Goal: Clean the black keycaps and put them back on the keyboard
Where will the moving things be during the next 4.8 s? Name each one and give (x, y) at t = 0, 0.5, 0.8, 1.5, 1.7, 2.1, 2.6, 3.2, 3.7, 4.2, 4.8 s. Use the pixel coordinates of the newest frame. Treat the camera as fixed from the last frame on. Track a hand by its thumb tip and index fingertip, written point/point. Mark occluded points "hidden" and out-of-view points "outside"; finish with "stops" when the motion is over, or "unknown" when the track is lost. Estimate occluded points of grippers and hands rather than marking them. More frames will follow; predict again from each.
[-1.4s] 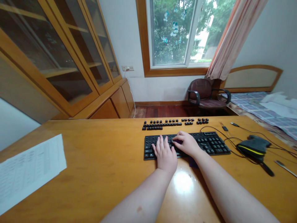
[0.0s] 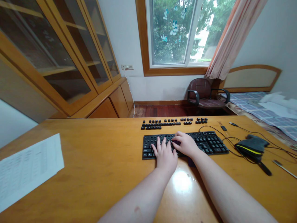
purple cleaning cloth: (191, 163) (191, 163) (191, 163) (191, 163) (191, 163) hidden hidden hidden (181, 151) (189, 150) (187, 143)
black keycap: (160, 128) (160, 128) (160, 128) (160, 128) (160, 128) (160, 128) (160, 128) (160, 127) (174, 131) (180, 149) (177, 147)
left hand: (173, 150)/(171, 142) (173, 150)/(167, 139) (173, 151)/(169, 140) (174, 150)/(171, 141) (173, 151)/(171, 142) (176, 150)/(179, 150) (193, 175)/(185, 177) (194, 176)/(185, 178) (180, 147)/(183, 155) (178, 145)/(179, 150) (178, 145)/(177, 151)
right hand: (174, 142)/(172, 141) (173, 142)/(172, 140) (173, 142)/(172, 141) (173, 142)/(173, 145) (172, 142)/(174, 146) (177, 136)/(175, 138) (163, 129)/(161, 125) (161, 129)/(161, 127) (176, 133)/(176, 130) (182, 152)/(181, 148) (189, 143)/(191, 135)

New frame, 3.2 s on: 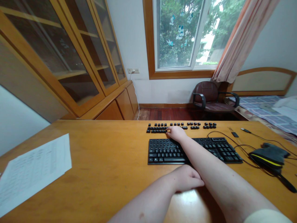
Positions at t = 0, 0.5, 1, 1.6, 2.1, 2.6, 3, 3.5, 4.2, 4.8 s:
purple cleaning cloth: hidden (189, 158) (198, 157) (195, 149) (195, 157) (194, 164) (194, 167) (198, 170) (194, 166) (193, 167)
black keycap: (166, 131) (183, 136) (189, 155) (186, 153) (189, 156) (187, 156) (189, 159) (191, 162) (188, 151) (188, 153)
left hand: (203, 186)/(194, 188) (188, 153)/(191, 162) (186, 150)/(187, 156) (186, 151)/(185, 157) (188, 153)/(188, 159) (187, 151)/(193, 157) (188, 153)/(198, 155) (192, 161)/(198, 166) (188, 152)/(189, 152) (189, 153)/(190, 149)
right hand: (167, 133)/(167, 130) (183, 138)/(183, 135) (190, 159)/(189, 154) (198, 149)/(200, 140) (195, 151)/(195, 149) (190, 159)/(185, 151) (187, 162)/(185, 154) (190, 166)/(187, 157) (195, 151)/(188, 147) (190, 155)/(186, 149)

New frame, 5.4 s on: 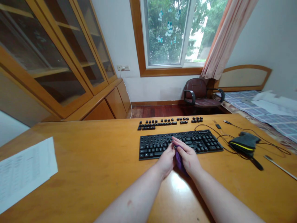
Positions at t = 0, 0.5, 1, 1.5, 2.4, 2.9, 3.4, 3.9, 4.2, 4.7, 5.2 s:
purple cleaning cloth: (179, 159) (180, 170) (180, 171) (180, 170) (184, 164) (182, 171) (182, 172) (183, 172) (183, 172) (177, 152) (166, 141)
black keycap: hidden hidden hidden (175, 150) (165, 137) (164, 142) hidden hidden hidden hidden hidden
left hand: (178, 147)/(178, 140) (179, 151)/(181, 152) (179, 151)/(183, 151) (177, 150)/(176, 155) (181, 160)/(185, 162) (181, 161)/(183, 166) (181, 161)/(183, 165) (182, 162)/(184, 166) (182, 162)/(184, 167) (173, 153)/(173, 159) (169, 151)/(170, 157)
right hand: (178, 147)/(173, 142) (178, 146)/(171, 148) (177, 146)/(171, 148) (184, 147)/(181, 145) (167, 139)/(163, 136) (165, 143)/(162, 141) (166, 143)/(163, 142) (166, 144)/(163, 144) (165, 143)/(164, 146) (164, 128)/(163, 127) (155, 129)/(155, 127)

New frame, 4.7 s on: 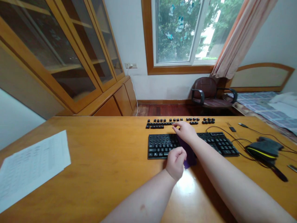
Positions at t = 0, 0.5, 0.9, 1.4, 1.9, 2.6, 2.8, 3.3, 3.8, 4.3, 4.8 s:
purple cleaning cloth: (187, 154) (175, 141) (176, 142) (185, 147) (193, 150) (196, 147) (194, 148) (193, 147) (189, 151) (185, 154) (183, 158)
black keycap: (162, 127) (162, 127) (163, 127) (173, 127) (184, 146) (182, 145) (181, 145) (181, 145) (181, 144) (181, 144) (184, 147)
left hand: (184, 155)/(185, 161) (180, 152)/(181, 159) (180, 152)/(182, 159) (177, 145)/(178, 149) (181, 143)/(181, 148) (181, 143)/(180, 148) (182, 143)/(181, 148) (181, 143)/(181, 149) (181, 142)/(183, 145) (182, 143)/(185, 142) (183, 144)/(186, 146)
right hand: (173, 128)/(172, 126) (163, 128)/(163, 126) (164, 129)/(164, 128) (174, 128)/(174, 127) (187, 149)/(185, 146) (196, 143)/(196, 134) (198, 139)/(193, 133) (195, 139)/(195, 136) (192, 148)/(191, 151) (186, 148)/(182, 142) (183, 151)/(180, 143)

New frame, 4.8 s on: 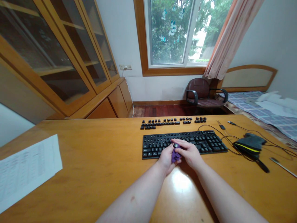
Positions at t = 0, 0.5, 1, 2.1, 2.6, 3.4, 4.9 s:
purple cleaning cloth: (175, 156) (175, 155) (176, 152) (177, 152) (180, 148) (179, 153) (181, 148)
left hand: (175, 143)/(179, 144) (178, 144)/(180, 148) (178, 144)/(180, 149) (179, 144)/(178, 138) (179, 144)/(181, 141) (179, 146)/(182, 143) (181, 150)/(182, 155)
right hand: (175, 149)/(173, 142) (175, 149)/(172, 142) (177, 147)/(172, 142) (178, 147)/(175, 138) (181, 143)/(175, 138) (179, 144)/(173, 142) (180, 142)/(178, 137)

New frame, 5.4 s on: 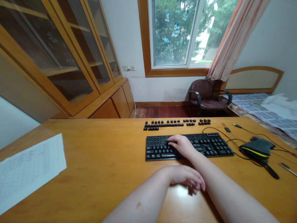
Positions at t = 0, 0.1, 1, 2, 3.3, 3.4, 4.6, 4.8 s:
purple cleaning cloth: hidden hidden hidden hidden (181, 146) (184, 149) (188, 149) (189, 148)
black keycap: (157, 129) (157, 129) (157, 129) (157, 129) (169, 126) (175, 130) (181, 148) (182, 149)
left hand: (202, 185)/(204, 191) (202, 184)/(204, 191) (201, 184)/(204, 191) (200, 184)/(199, 190) (178, 145)/(178, 153) (176, 143)/(179, 149) (181, 146)/(181, 150) (182, 146)/(182, 151)
right hand: (169, 144)/(166, 141) (169, 144)/(166, 142) (171, 145)/(166, 144) (172, 145)/(168, 146) (168, 129)/(169, 127) (174, 133)/(175, 130) (191, 144)/(187, 139) (194, 144)/(191, 140)

